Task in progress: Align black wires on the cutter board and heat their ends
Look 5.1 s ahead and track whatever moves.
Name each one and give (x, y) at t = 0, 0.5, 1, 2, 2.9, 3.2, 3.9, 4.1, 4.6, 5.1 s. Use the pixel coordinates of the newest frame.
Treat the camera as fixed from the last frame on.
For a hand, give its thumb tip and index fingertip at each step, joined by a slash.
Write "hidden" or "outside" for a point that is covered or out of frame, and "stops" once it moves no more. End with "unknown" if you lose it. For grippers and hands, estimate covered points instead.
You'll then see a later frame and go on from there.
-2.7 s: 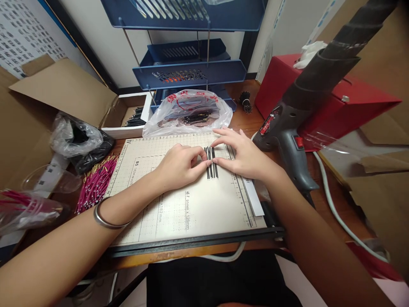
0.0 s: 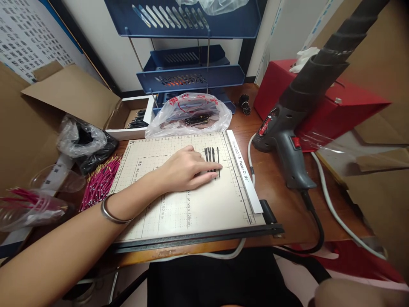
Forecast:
bunch of short black wires: (212, 161) (210, 161) (202, 157) (204, 160) (204, 158) stops
left hand: (217, 174)/(221, 168) (216, 172)/(213, 172) (210, 160)/(197, 155) (203, 163)/(206, 161) (204, 156)/(204, 158) stops

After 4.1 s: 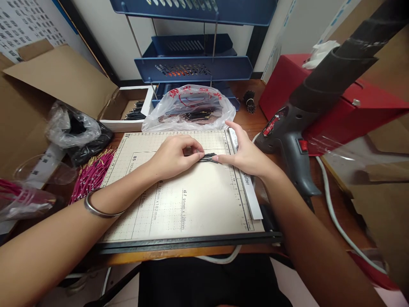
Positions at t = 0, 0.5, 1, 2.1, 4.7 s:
bunch of short black wires: (206, 158) (205, 159) (207, 158) (198, 154) hidden
left hand: (202, 154)/(203, 156) (200, 152)/(201, 155) (201, 153)/(202, 155) (189, 155)/(190, 157) unknown
right hand: (211, 159)/(224, 123) (210, 160)/(224, 123) (209, 170)/(222, 120) (212, 144)/(226, 120) (226, 127)/(228, 122)

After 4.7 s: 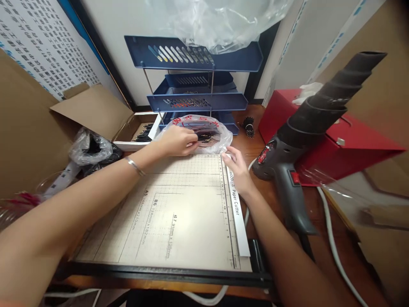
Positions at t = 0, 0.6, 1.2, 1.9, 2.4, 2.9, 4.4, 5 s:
right hand: (219, 155)/(225, 148) (229, 147)/(223, 145) stops

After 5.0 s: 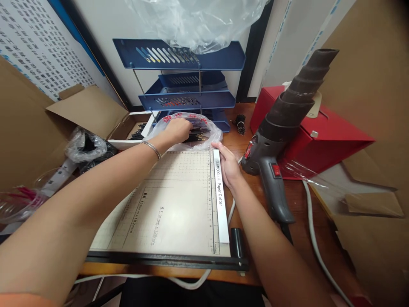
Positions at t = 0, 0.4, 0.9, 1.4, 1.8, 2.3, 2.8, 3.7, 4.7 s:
bunch of black wires with gold tips: (193, 132) (196, 160) (192, 175) (193, 177) stops
left hand: (190, 132)/(187, 133) (184, 156)/(185, 158) (189, 177)/(190, 175) (190, 178)/(193, 177) (190, 176)/(193, 175) (189, 177)/(189, 177) (192, 182)/(194, 177) stops
right hand: (216, 141)/(210, 144) (215, 143)/(211, 145) (206, 155)/(205, 147) (203, 167)/(206, 172) (203, 171)/(204, 174) (203, 173)/(203, 174) (203, 172)/(204, 175) (205, 167)/(208, 169) (202, 168)/(204, 170)

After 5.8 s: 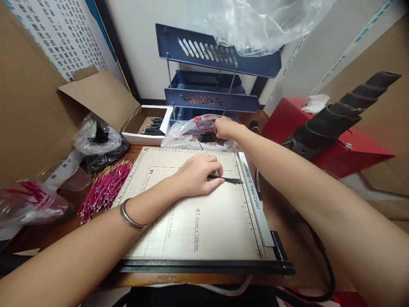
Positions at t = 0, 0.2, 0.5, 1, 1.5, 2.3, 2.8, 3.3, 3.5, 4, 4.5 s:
left hand: (222, 179)/(217, 178) (222, 179)/(218, 179) (220, 179)/(218, 178) (221, 180)/(218, 179) (221, 180)/(218, 179) (221, 179)/(218, 179) (220, 179)/(218, 178) (211, 159)/(203, 160) (199, 151)/(191, 152) stops
right hand: (219, 137)/(216, 134) (217, 138)/(210, 133) (204, 145)/(190, 151) (210, 152)/(201, 151) (204, 150)/(203, 148) (195, 151)/(201, 155) (186, 148)/(191, 153) (201, 152)/(206, 154) (202, 150)/(209, 153) (209, 153)/(205, 155) (206, 155)/(204, 155)

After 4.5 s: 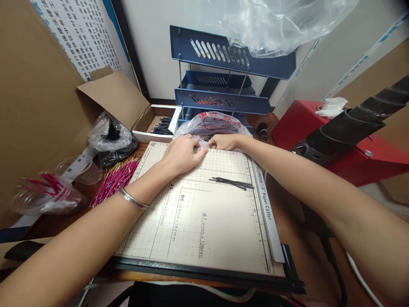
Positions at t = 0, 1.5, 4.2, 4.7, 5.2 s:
left hand: (206, 148)/(198, 152) (205, 147)/(199, 150) (237, 151)/(235, 150) (252, 209)/(242, 180) (234, 186)/(230, 183)

